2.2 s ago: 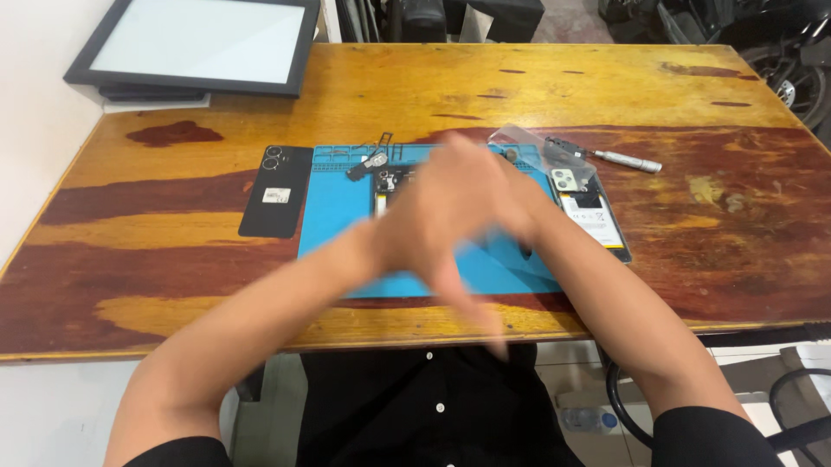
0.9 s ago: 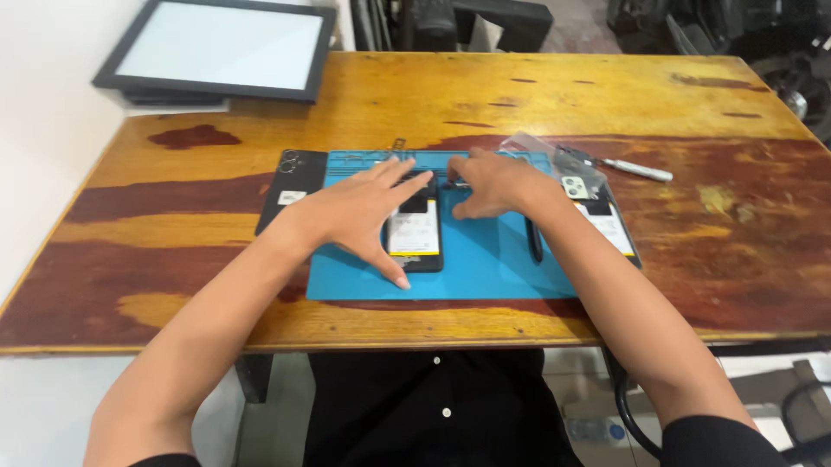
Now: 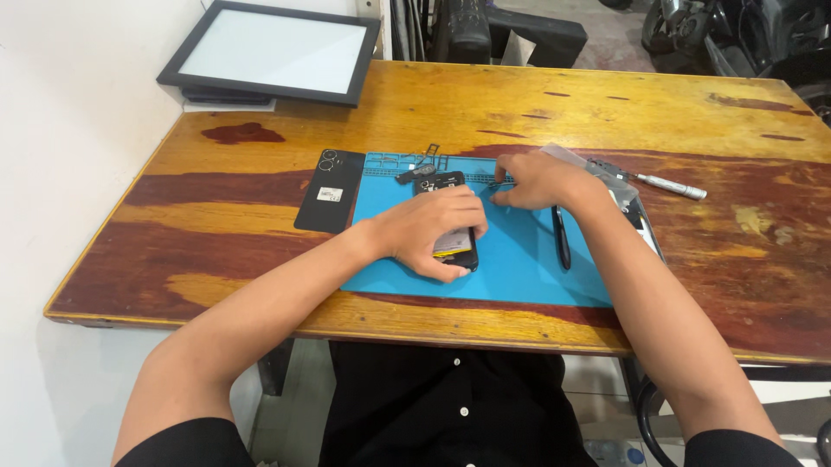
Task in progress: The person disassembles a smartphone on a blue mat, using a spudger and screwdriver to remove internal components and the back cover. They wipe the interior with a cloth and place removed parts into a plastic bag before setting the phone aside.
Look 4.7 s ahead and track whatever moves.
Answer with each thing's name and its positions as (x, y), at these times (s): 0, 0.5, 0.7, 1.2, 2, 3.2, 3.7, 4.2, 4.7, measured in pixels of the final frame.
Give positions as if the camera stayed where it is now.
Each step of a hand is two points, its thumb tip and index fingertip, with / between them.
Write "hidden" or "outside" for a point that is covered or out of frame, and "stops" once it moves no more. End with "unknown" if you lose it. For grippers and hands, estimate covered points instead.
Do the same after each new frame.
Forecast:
opened smartphone with exposed battery: (449, 226) (450, 228) (447, 228) (436, 216) (453, 216) (388, 153) (373, 157) (366, 158) (375, 165)
thin metal pry tool: (497, 185) (494, 186) (497, 185) (528, 237) hidden (450, 218) stops
left hand: (460, 274)/(470, 240) (461, 275)/(468, 239) (465, 244)/(475, 209) (410, 159)/(394, 149) (425, 160)/(401, 193) (381, 118)/(401, 135) (342, 108)/(383, 141) (347, 111)/(373, 150) (367, 125)/(376, 159)
right hand: (496, 202)/(502, 178) (493, 203)/(501, 179) (493, 202)/(501, 179) (404, 270)/(461, 207) (453, 253)/(478, 200) (415, 233)/(410, 197) (406, 227)/(406, 213) (410, 226)/(409, 202) (408, 232)/(419, 204)

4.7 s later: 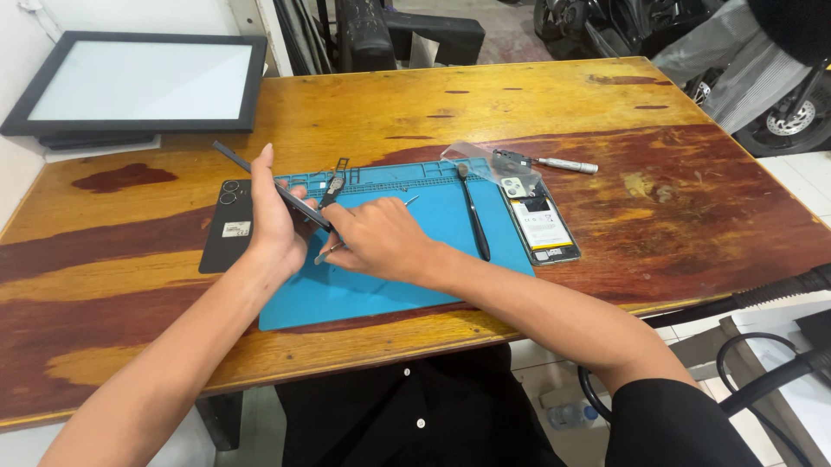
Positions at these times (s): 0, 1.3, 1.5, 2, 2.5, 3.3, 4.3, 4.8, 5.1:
opened smartphone with exposed battery: (275, 189) (310, 186) (320, 188) (330, 188) (337, 189) (345, 190) (307, 185) (332, 198) (347, 210)
black phone midframe: hidden hidden hidden hidden hidden hidden (370, 173) (403, 172) (417, 170)
thin metal pry tool: (364, 231) (364, 218) (371, 207) (379, 196) (386, 187) (394, 168) (424, 129) (440, 107) (442, 105)
left hand: (263, 148)/(284, 181) (280, 149)/(312, 171) (306, 153)/(322, 170) (332, 161)/(331, 165) (347, 172)/(338, 168) (381, 215)/(342, 164) (306, 175)/(334, 161) (321, 183)/(360, 177) (339, 178)/(380, 189)
right hand: (326, 251)/(333, 221) (341, 224)/(343, 204) (346, 212)/(347, 186) (347, 196)/(343, 158) (354, 181)/(358, 160) (370, 168)/(362, 146) (396, 120)/(394, 126) (411, 111)/(404, 117) (418, 104)/(414, 110)

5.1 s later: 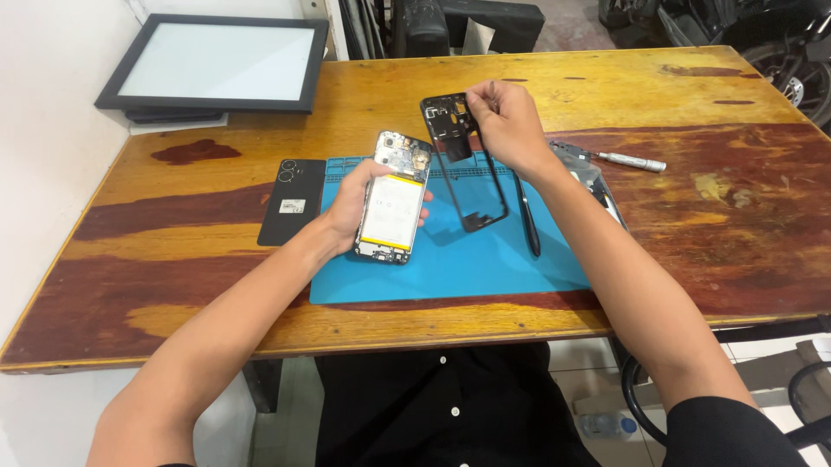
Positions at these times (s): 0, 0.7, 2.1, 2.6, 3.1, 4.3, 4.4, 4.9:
opened smartphone with exposed battery: (393, 197) (376, 247) (382, 249) stops
black phone midframe: (464, 161) (505, 147) (556, 195) (556, 195) (586, 200) (576, 202) stops
thin metal pry tool: (493, 96) hidden (527, 128) (512, 135) hidden (441, 168) (457, 163) (644, 43)
left hand: (387, 165)/(425, 178) (422, 241)/(397, 225) (419, 278)/(406, 208) (420, 276)/(407, 212) (419, 275)/(405, 212) (402, 286)/(407, 214) (396, 285)/(397, 217) (396, 282)/(394, 221)
right hand: (470, 93)/(464, 100) (506, 89)/(508, 87) (523, 132)/(525, 135) (506, 134)/(504, 138) (546, 171)/(587, 148) (441, 180)/(443, 183) (449, 169)/(451, 172) (621, 47)/(616, 49)

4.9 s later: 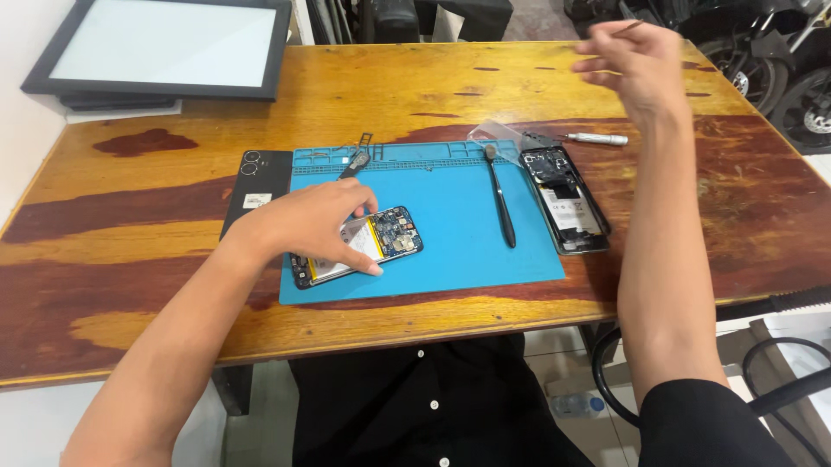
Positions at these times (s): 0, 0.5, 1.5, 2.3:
opened smartphone with exposed battery: (357, 246) (356, 246) (361, 244) (368, 230)
thin metal pry tool: (621, 31) (602, 113) (468, 123) (415, 209)
silver precision screwdriver: (597, 137) (593, 131) (509, 195) (509, 195)
left hand: (371, 276)/(368, 213) (371, 275)/(368, 211) (375, 268)/(374, 211) (383, 258)/(386, 198)
right hand: (598, 35)/(594, 36) (589, 143)/(595, 132) (466, 125)/(471, 135) (409, 216)/(441, 223)

